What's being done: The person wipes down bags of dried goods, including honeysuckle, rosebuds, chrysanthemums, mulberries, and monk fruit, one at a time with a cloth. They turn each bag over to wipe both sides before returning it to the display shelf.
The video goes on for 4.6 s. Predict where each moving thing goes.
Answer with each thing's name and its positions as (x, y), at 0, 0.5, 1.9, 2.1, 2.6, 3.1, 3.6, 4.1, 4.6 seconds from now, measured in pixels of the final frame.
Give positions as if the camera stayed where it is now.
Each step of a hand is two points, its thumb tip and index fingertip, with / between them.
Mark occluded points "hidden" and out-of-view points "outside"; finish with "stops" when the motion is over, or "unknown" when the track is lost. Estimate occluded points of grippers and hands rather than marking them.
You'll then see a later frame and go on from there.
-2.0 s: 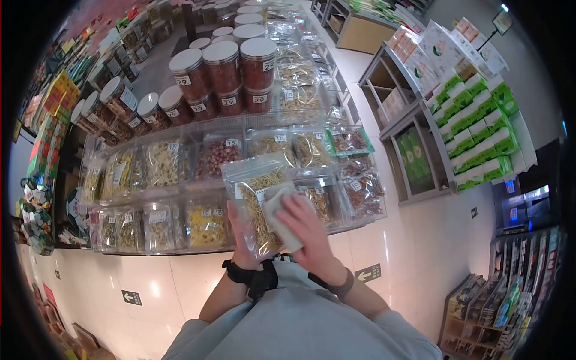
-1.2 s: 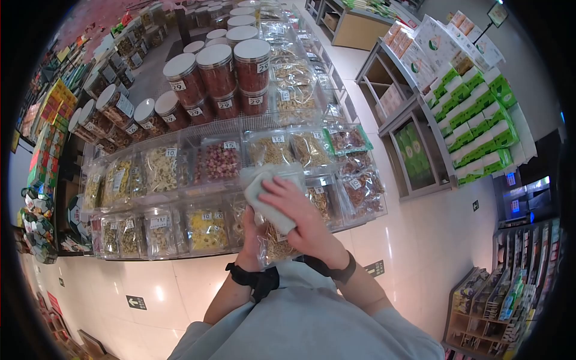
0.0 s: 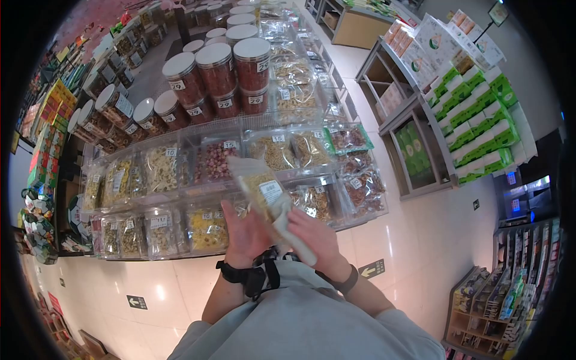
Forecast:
pale grey-green cleaning cloth: (292, 234) (311, 225) (283, 214) (279, 220) (264, 228) (282, 198) (266, 215) (281, 218) (321, 203)
clear bag of dried honeysuckle: (265, 200) (258, 200) (260, 203) (256, 206) (260, 205) (264, 219) (265, 226) (264, 204) (284, 191)
left hand: (220, 198)/(271, 187) (207, 198)/(252, 176) (227, 215)/(277, 188) (227, 223)/(280, 188) (228, 210)/(281, 190) (230, 216)/(272, 200) (238, 213)/(274, 202) (252, 198)/(276, 197) (264, 200)/(253, 182)
right hand: (291, 239)/(288, 223) (305, 217)/(298, 203) (287, 233)/(277, 209) (286, 237)/(270, 217) (274, 240)/(261, 220) (287, 219)/(271, 196) (280, 232)/(255, 215) (270, 241)/(279, 204) (309, 212)/(308, 188)

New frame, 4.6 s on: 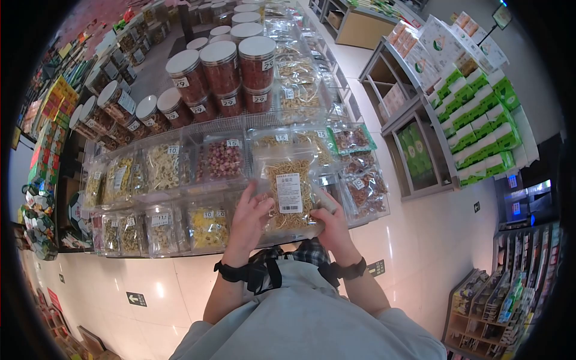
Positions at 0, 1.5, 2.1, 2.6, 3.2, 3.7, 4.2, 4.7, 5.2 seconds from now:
pale grey-green cleaning cloth: (324, 203) (312, 150) (269, 163) (218, 160) (207, 162) (201, 223) (187, 231) (210, 213) (202, 231)
clear bag of dried honeysuckle: (287, 191) (275, 145) stops
clear bag of dried pink rosebuds: (220, 158) (220, 158) (220, 158) (212, 157) (199, 157) (191, 184) (204, 190) (202, 189) (204, 206)
left hand: (267, 199)/(256, 181) (276, 151)/(253, 136) (216, 164)/(208, 153) (203, 167)/(198, 154) (183, 150)/(192, 150) (155, 184)/(186, 171) (156, 210)/(197, 195) (150, 214)/(193, 186) (160, 217)/(203, 196)
right hand: (312, 213)/(311, 188) (317, 146)/(309, 140) (273, 157)/(266, 152) (220, 161)/(223, 153) (210, 160)/(213, 157) (211, 221)/(204, 202) (203, 247)/(180, 227) (222, 241)/(200, 218) (219, 249)/(197, 227)

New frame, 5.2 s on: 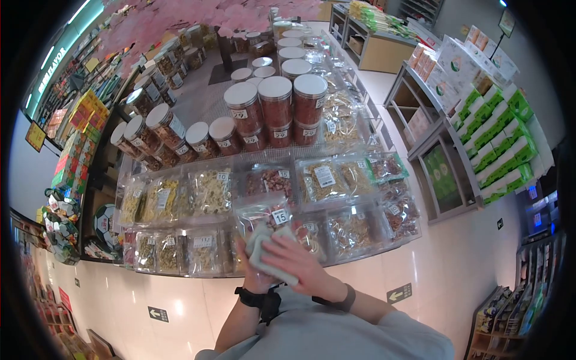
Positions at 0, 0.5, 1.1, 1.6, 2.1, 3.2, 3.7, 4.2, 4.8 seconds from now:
pale grey-green cleaning cloth: (270, 253) (264, 268) (259, 237) (271, 228) (256, 269) (289, 260) (275, 250) (279, 253) (281, 237)
clear bag of dried pink rosebuds: (266, 230) (262, 236) (267, 250) (260, 245) (258, 232) (250, 219) (248, 220) (248, 221) (260, 227)
left hand: (226, 240)/(269, 222) (225, 240)/(271, 222) (247, 249)/(277, 227) (221, 237)/(256, 217) (218, 231)/(261, 212) (212, 231)/(238, 207) (204, 243)/(241, 211) (215, 246)/(241, 216) (227, 239)/(269, 220)
right hand: (284, 269)/(267, 250) (281, 279)/(259, 270) (279, 250)/(252, 236) (284, 244)/(262, 225) (271, 287)/(248, 278) (291, 250)/(284, 238) (284, 267)/(269, 246) (289, 268)/(273, 251) (282, 260)/(272, 235)

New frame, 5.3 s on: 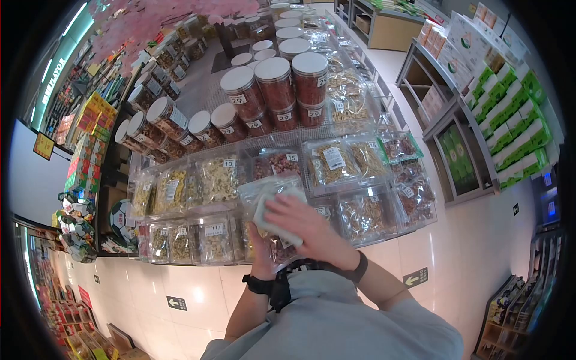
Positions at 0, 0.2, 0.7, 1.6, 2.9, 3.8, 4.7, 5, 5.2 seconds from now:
pale grey-green cleaning cloth: (276, 216) (281, 202) (279, 224) (330, 203) (288, 194) (217, 190) (193, 224) (199, 229) (171, 239)
clear bag of dried pink rosebuds: (274, 225) (276, 223) (256, 218) (299, 203) (272, 171) stops
clear bag of dried white chrysanthemums: (218, 178) (218, 178) (218, 178) (218, 178) (218, 178) (210, 176) (179, 208) (156, 224) (154, 230)
left hand: (245, 222)/(282, 208) (244, 222)/(278, 207) (212, 227)/(251, 197) (284, 221)/(267, 198) (241, 179)/(242, 164) (202, 184)/(207, 177) (163, 205)/(177, 202) (137, 219)/(164, 209) (134, 230)/(162, 214)
right hand: (295, 232)/(268, 213) (301, 216)/(281, 192) (288, 251)/(270, 233) (327, 210)/(320, 195) (294, 190)/(289, 180) (220, 189)/(225, 182) (194, 220)/(194, 211) (201, 232)/(203, 220) (177, 248)/(166, 231)

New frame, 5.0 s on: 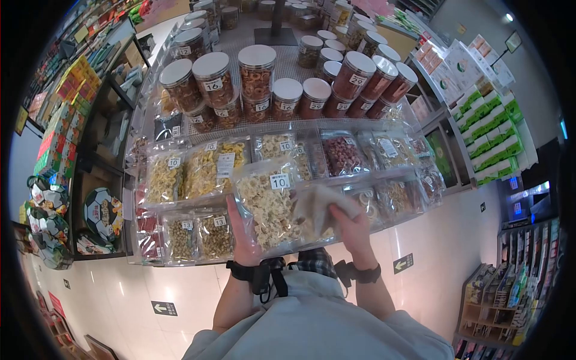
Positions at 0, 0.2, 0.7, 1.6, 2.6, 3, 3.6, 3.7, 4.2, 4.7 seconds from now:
pale grey-green cleaning cloth: (322, 206) (304, 220) (273, 262) (282, 227) (289, 202) (282, 249) (282, 253) (285, 249) (325, 225) (273, 257)
clear bag of dried white chrysanthemums: (269, 203) (273, 211) (269, 216) (276, 228) (277, 228) (258, 215) (271, 208) (268, 206) (268, 213) (271, 209)
left hand: (230, 199)/(271, 183) (233, 215)/(270, 190) (222, 222)/(279, 201) (234, 225)/(275, 207) (232, 210)/(285, 200) (224, 205)/(271, 193) (255, 208)/(278, 196) (257, 208)/(275, 195) (215, 216)/(234, 195) (221, 214)/(272, 203)
right hand: (330, 208)/(328, 195) (309, 231)/(303, 209) (289, 275)/(272, 261) (285, 257)/(276, 230) (305, 223)/(284, 198) (295, 260)/(273, 251) (285, 267)/(276, 246) (283, 264)/(281, 240) (316, 228)/(311, 210) (284, 272)/(265, 258)

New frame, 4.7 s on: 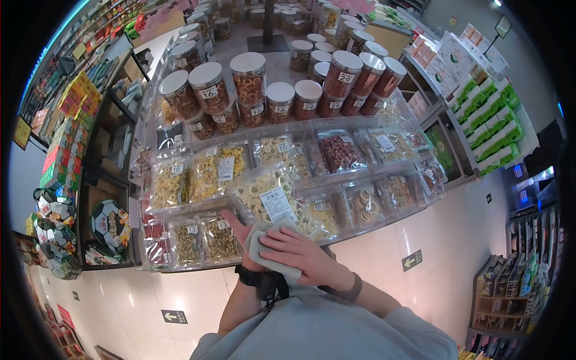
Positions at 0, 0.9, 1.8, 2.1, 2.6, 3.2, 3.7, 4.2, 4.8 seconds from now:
pale grey-green cleaning cloth: (271, 250) (280, 229) (261, 241) (269, 213) (275, 245) (322, 206) (316, 168) (330, 178) (328, 203)
clear bag of dried white chrysanthemums: (269, 205) (252, 206) (269, 205) (275, 221) (262, 215) (285, 187) (280, 162) stops
left hand: (222, 213)/(269, 200) (219, 215)/(268, 187) (230, 220)/(269, 198) (237, 221)/(272, 197) (239, 240)/(278, 211) (265, 195)/(263, 183) (277, 185)/(263, 173) (274, 182)/(269, 163) (302, 212)/(296, 195)
right hand: (283, 265)/(263, 250) (292, 249)/(275, 224) (281, 249)/(257, 225) (294, 228)/(271, 197) (293, 259)/(264, 244) (315, 198)/(312, 187) (317, 162)/(314, 154) (332, 180)/(338, 164) (332, 205)/(331, 190)

